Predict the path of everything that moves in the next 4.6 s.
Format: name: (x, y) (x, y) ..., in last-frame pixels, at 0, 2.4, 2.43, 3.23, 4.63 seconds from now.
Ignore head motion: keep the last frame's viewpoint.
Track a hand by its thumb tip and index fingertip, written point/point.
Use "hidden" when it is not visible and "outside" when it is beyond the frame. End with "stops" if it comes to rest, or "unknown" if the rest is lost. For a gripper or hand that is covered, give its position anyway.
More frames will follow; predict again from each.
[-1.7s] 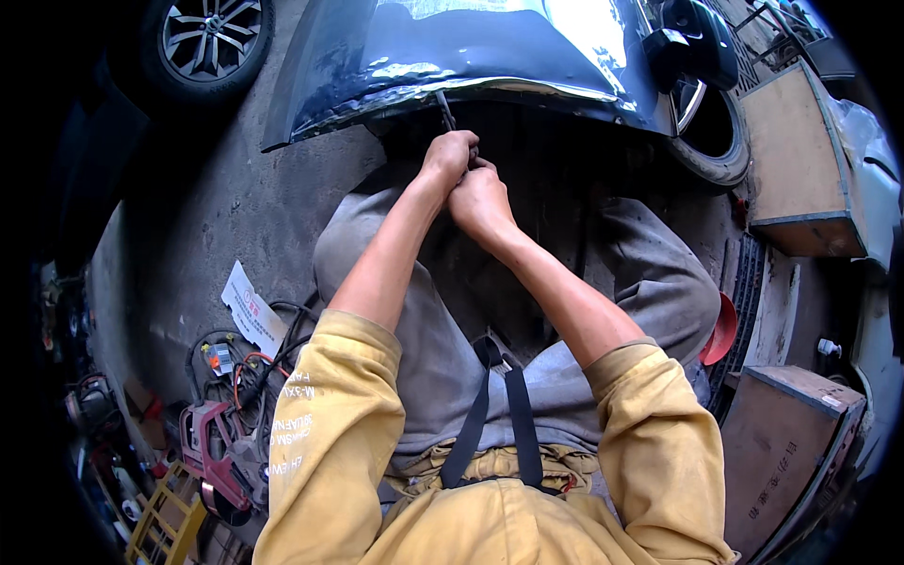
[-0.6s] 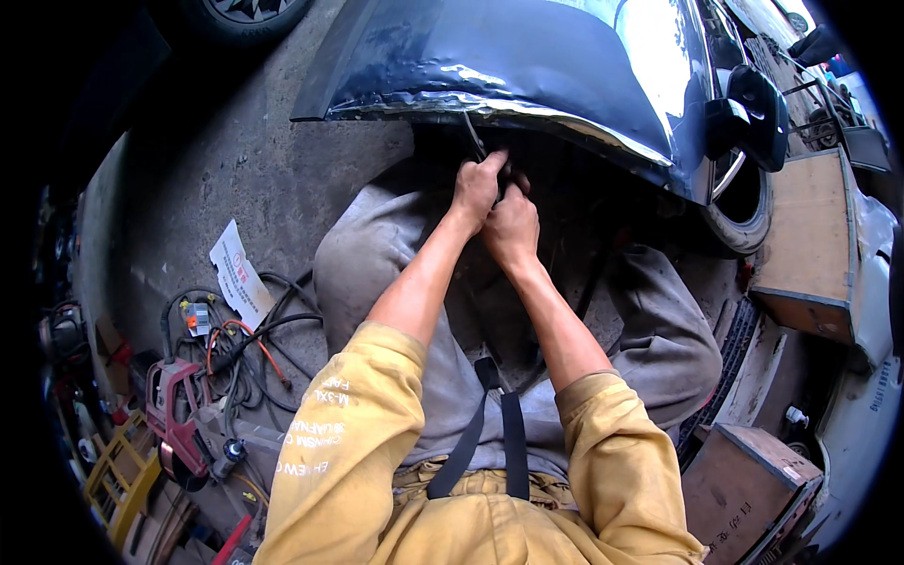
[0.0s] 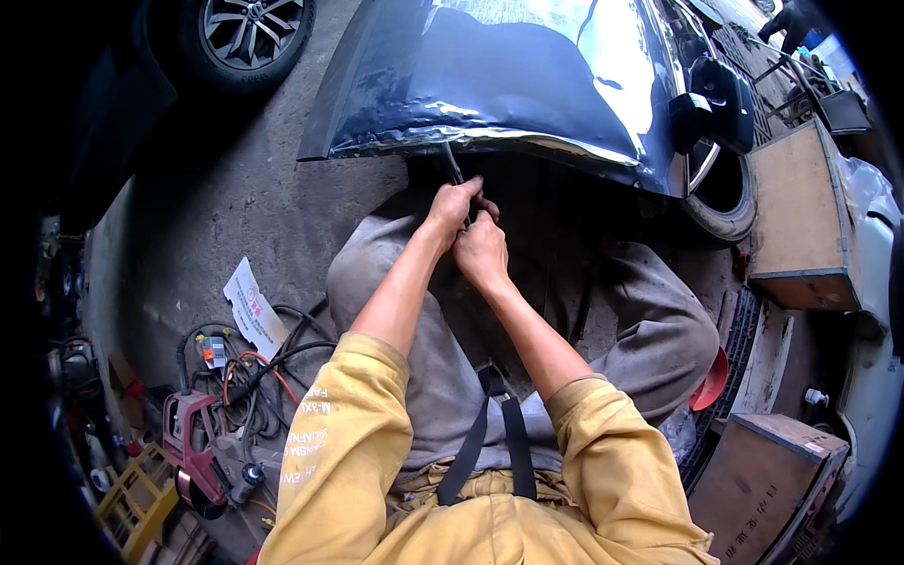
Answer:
dark metal pliers: (458, 174) (551, 329) (553, 332) hidden hidden
left hand: (482, 175)/(484, 196) (432, 137)/(444, 131) (433, 137)/(445, 131) (433, 144)/(452, 145) (454, 183)/(482, 194)
right hand: (460, 223)/(476, 217) (550, 327)/(553, 328) (552, 330)/(556, 331) (523, 333)/(526, 322) (566, 350)/(556, 337)

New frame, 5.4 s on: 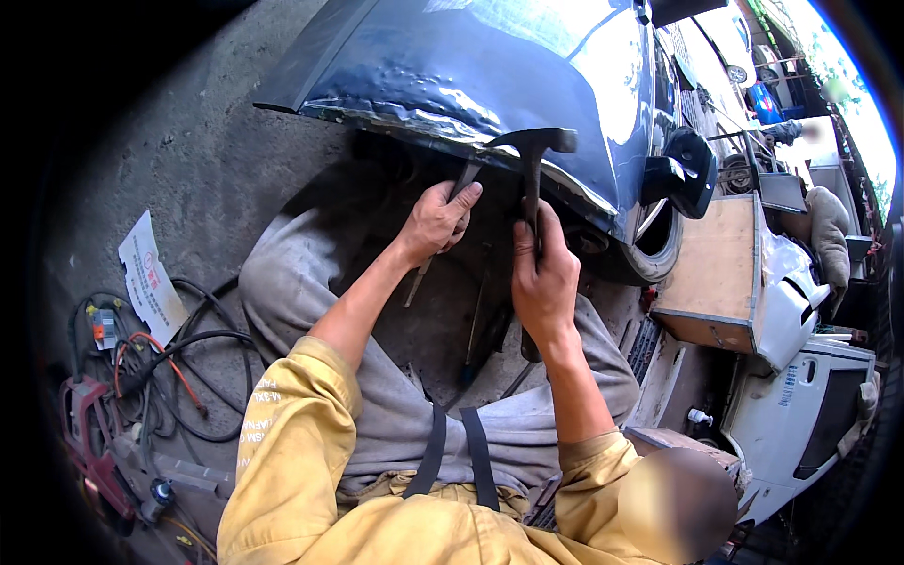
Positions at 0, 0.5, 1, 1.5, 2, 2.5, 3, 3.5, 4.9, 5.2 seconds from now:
flat steel chisel: (442, 230) (442, 234) (445, 235) (438, 232) (429, 225) (429, 228) (434, 232) (442, 232) (430, 229) (417, 227)
pick hammer with dark handle: (531, 219) (537, 218) (603, 230) (576, 222) (726, 152) (641, 127) (606, 166) (560, 208) (622, 197) (645, 121)
left hand: (480, 184)/(462, 213) (481, 185)/(467, 212) (487, 188)/(468, 215) (476, 185)/(459, 209) (468, 189)/(454, 208) (461, 200)/(444, 204) (467, 212)/(450, 213) (474, 211)/(460, 213) (464, 199)/(442, 205) (451, 196)/(430, 207)
right hand: (523, 225)/(534, 195) (530, 220)/(537, 228) (571, 229)/(564, 232) (548, 224)/(543, 233) (728, 141)/(688, 138) (634, 137)/(602, 163) (597, 170)/(579, 195) (553, 206)/(557, 229) (573, 193)/(565, 200) (632, 127)/(590, 153)

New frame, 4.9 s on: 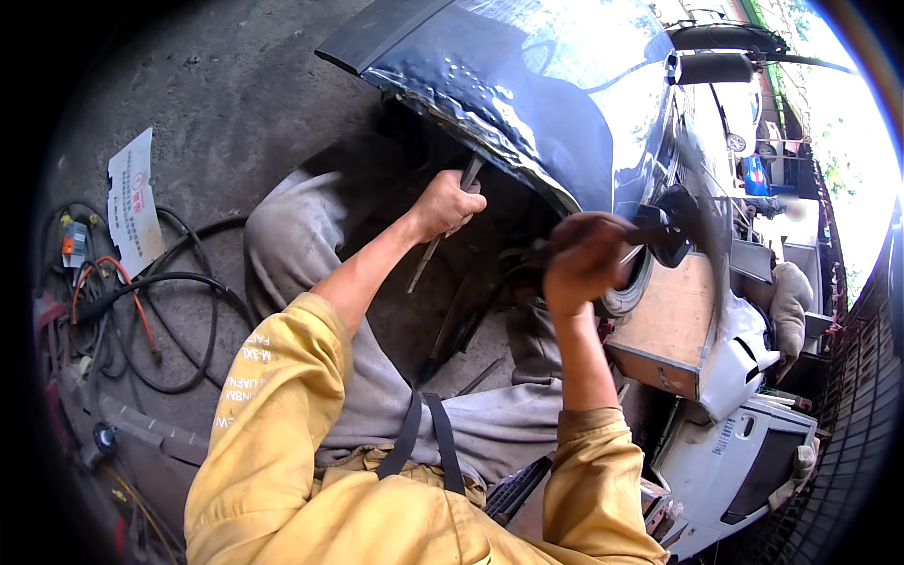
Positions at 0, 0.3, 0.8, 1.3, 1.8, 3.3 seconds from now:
pick hammer with dark handle: (636, 234) (677, 186) (649, 175) (661, 167) (534, 224) (521, 206)
right hand: (601, 222)/(587, 225) (669, 189)/(627, 196) (636, 177)/(609, 194) (666, 164)/(619, 185) (525, 223)/(523, 243) (506, 202)/(518, 218)

